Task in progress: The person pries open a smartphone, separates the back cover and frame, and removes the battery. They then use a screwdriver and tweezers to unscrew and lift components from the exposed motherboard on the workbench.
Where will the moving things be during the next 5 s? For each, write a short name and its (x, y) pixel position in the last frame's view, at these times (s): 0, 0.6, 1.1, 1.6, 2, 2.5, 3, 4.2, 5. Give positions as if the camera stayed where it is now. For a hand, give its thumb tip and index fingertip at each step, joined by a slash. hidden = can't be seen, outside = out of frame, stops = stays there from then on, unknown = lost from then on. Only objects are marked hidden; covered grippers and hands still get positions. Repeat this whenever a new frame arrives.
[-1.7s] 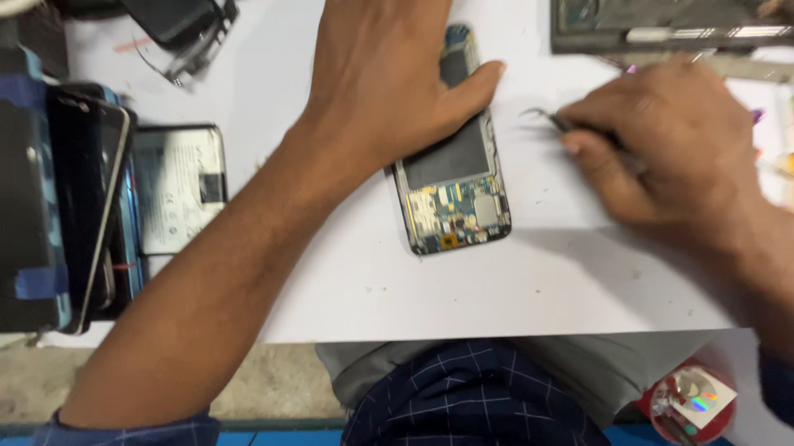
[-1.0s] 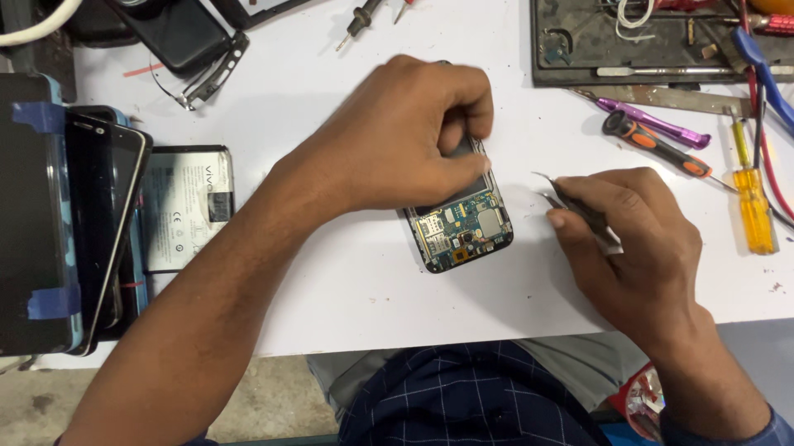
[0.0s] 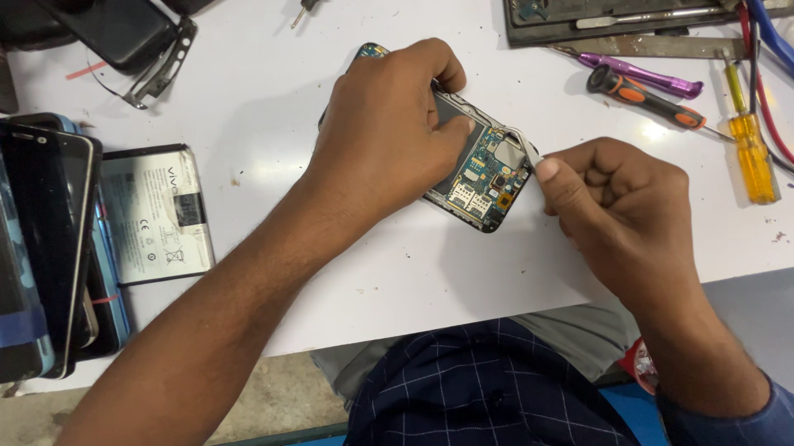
curved metal tweezers: (536, 159) (529, 158) (528, 158) (528, 159) (529, 163) (581, 157) (601, 144) (598, 144) (589, 153)
left hand: (459, 124)/(452, 98) (461, 129)/(452, 99) (468, 132)/(455, 98) (473, 155)/(455, 101) (478, 152)/(459, 97) (443, 88)/(454, 64) (439, 106)/(460, 77) (428, 106)/(455, 64) (447, 180)/(500, 80)
right hand: (543, 168)/(545, 185) (538, 168)/(545, 190) (540, 162)/(539, 187) (540, 163)/(539, 188) (541, 161)/(539, 196) (591, 163)/(581, 174) (590, 154)/(605, 150) (585, 152)/(599, 136) (595, 151)/(613, 138)

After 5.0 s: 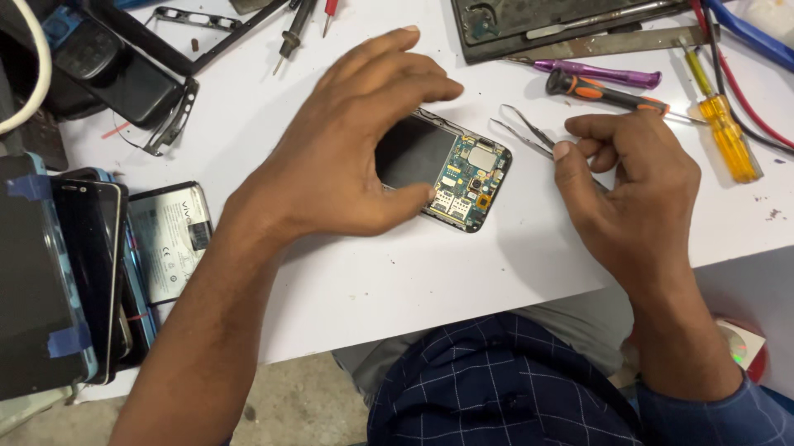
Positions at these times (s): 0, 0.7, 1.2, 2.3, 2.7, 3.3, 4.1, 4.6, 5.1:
opened smartphone: (409, 154) (399, 159) (402, 159) (403, 156) (395, 137) stops
curved metal tweezers: (552, 149) (557, 139) (569, 127) (554, 131) stops
purple precision screwdriver: (591, 72) (591, 72) (591, 72) (587, 65) (710, 27) (569, 144) (566, 135) (546, 131) (516, 147)
blue phone motherboard: (470, 181) (468, 163) (466, 162) (466, 158) (462, 131) stops
left hand: (420, 187)/(452, 93) (421, 211)/(438, 96) (420, 210)/(437, 101) (418, 204)/(433, 104) (436, 182)/(436, 77) (446, 175)/(451, 96) stops
right hand: (563, 146)/(578, 131) (557, 148)/(566, 138) (556, 153)/(570, 133) (633, 75)/(637, 51) (707, 54)/(728, 34) (584, 163)/(606, 123) (583, 149)/(599, 109) (560, 127)/(535, 105) (533, 149)/(566, 111)

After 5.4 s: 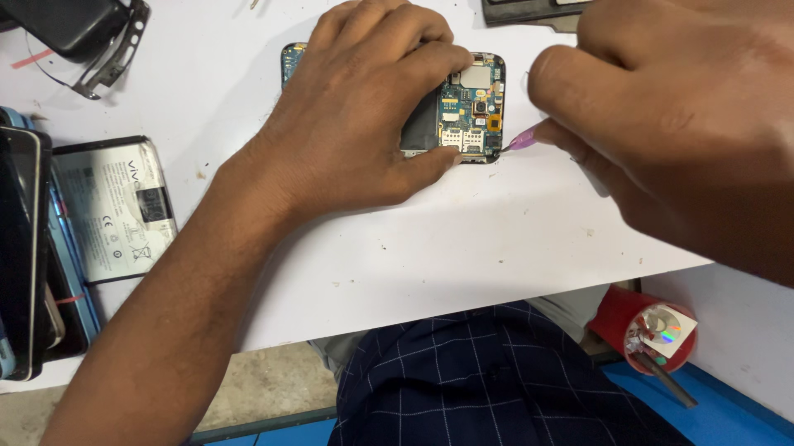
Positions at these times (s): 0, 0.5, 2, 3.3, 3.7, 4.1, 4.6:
purple precision screwdriver: (526, 139) (521, 149) (554, 134) (554, 108) (542, 121) (555, 105) (552, 98)
blue phone motherboard: (471, 108) (473, 108) (477, 143) (478, 129) (481, 122) (489, 108) (487, 109)
left hand: (451, 157)/(466, 70) (448, 163)/(468, 70) (540, 177)/(511, 138) (543, 159)/(521, 129) (538, 152)/(503, 122) (541, 147)/(546, 106) (533, 139)/(546, 92)
right hand: (541, 157)/(569, 110) (542, 173)/(596, 132) (537, 159)/(550, 100) (567, 122)/(594, 69) (531, 135)/(557, 97) (573, 114)/(546, 80) (569, 100)/(549, 84)

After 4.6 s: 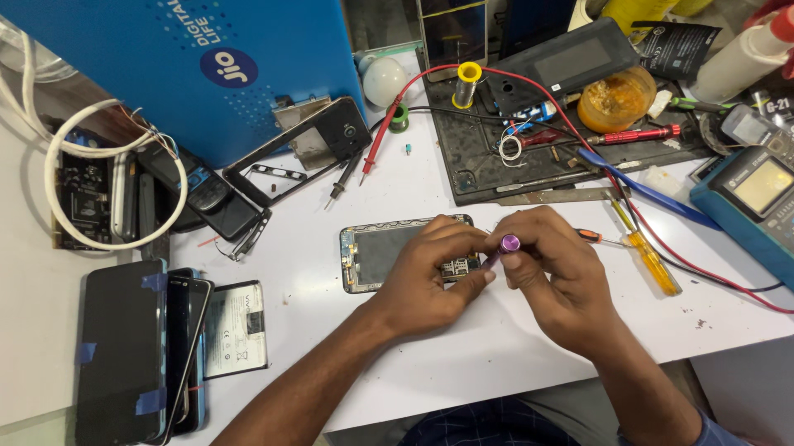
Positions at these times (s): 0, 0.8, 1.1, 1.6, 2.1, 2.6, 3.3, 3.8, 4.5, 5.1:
purple precision screwdriver: (499, 254) (498, 253) (497, 258) (492, 250) (443, 211) (388, 183) (392, 178) (465, 214) (546, 287) (594, 268)
blue phone motherboard: (458, 263) (456, 265) (455, 264) (453, 264) (459, 259) (450, 252) (450, 252) (450, 252) (456, 247) (456, 249)
left hand: (492, 279)/(495, 250) (488, 278)/(492, 254) (498, 279)/(480, 262) (487, 274)/(486, 256) (456, 247)/(461, 230) (412, 211)/(415, 198) (411, 207)/(414, 188) (453, 247)/(461, 226) (406, 281)/(414, 213) (410, 239)/(409, 231)
right hand: (507, 256)/(495, 246) (507, 256)/(497, 244) (489, 269)/(500, 246) (503, 258)/(497, 227) (485, 283)/(488, 263) (495, 229)/(509, 233) (487, 117)/(486, 107) (469, 229)/(466, 208) (557, 264)/(540, 273) (607, 256)/(597, 270)

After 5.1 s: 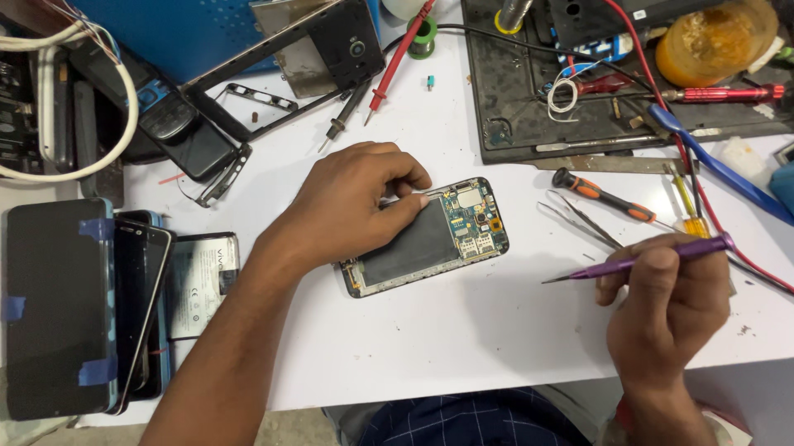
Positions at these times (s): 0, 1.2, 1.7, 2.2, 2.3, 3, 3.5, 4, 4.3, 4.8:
purple precision screwdriver: (639, 261) (639, 275) (637, 272) (638, 273) (638, 272) (622, 265) (614, 260) (611, 252) (611, 253) (544, 235)
left hand: (418, 202)/(418, 190) (403, 171)/(416, 172) (435, 196)/(441, 189) (431, 195)/(436, 179) (419, 196)/(432, 178) (381, 133)/(399, 106) (379, 155)/(380, 147) (375, 198)/(370, 179) (385, 187)/(382, 173) (420, 205)/(413, 182)
right hand: (662, 253)/(639, 263) (666, 256)/(647, 285) (659, 259)/(643, 267) (660, 254)/(655, 257) (660, 255)/(650, 261) (679, 251)/(640, 272) (673, 243)/(634, 269) (669, 242)/(630, 265) (608, 257)/(613, 246) (541, 250)/(531, 234)

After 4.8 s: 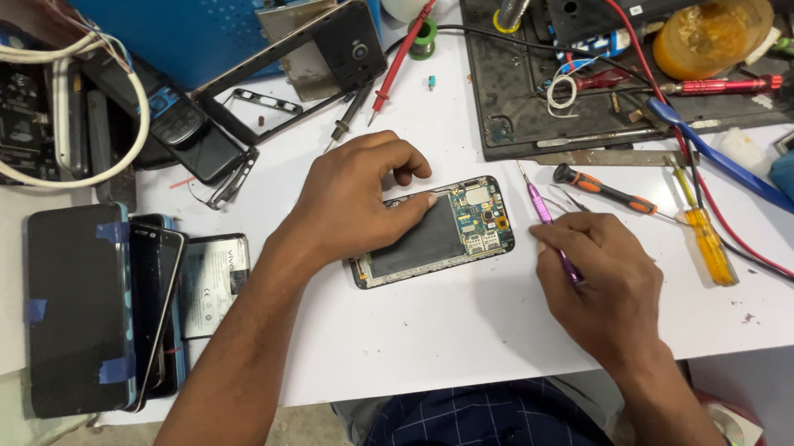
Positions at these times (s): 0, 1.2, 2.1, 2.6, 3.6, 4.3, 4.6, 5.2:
purple precision screwdriver: (550, 229) (522, 246) stops
left hand: (426, 202)/(419, 180) (440, 241)/(434, 191) stops
right hand: (547, 244)/(537, 228) (495, 177)/(487, 165) (486, 182)/(490, 163) (488, 184)/(490, 164) (494, 165)/(494, 163) (485, 176)/(488, 180) (483, 203)/(487, 195) (485, 201)/(492, 193)

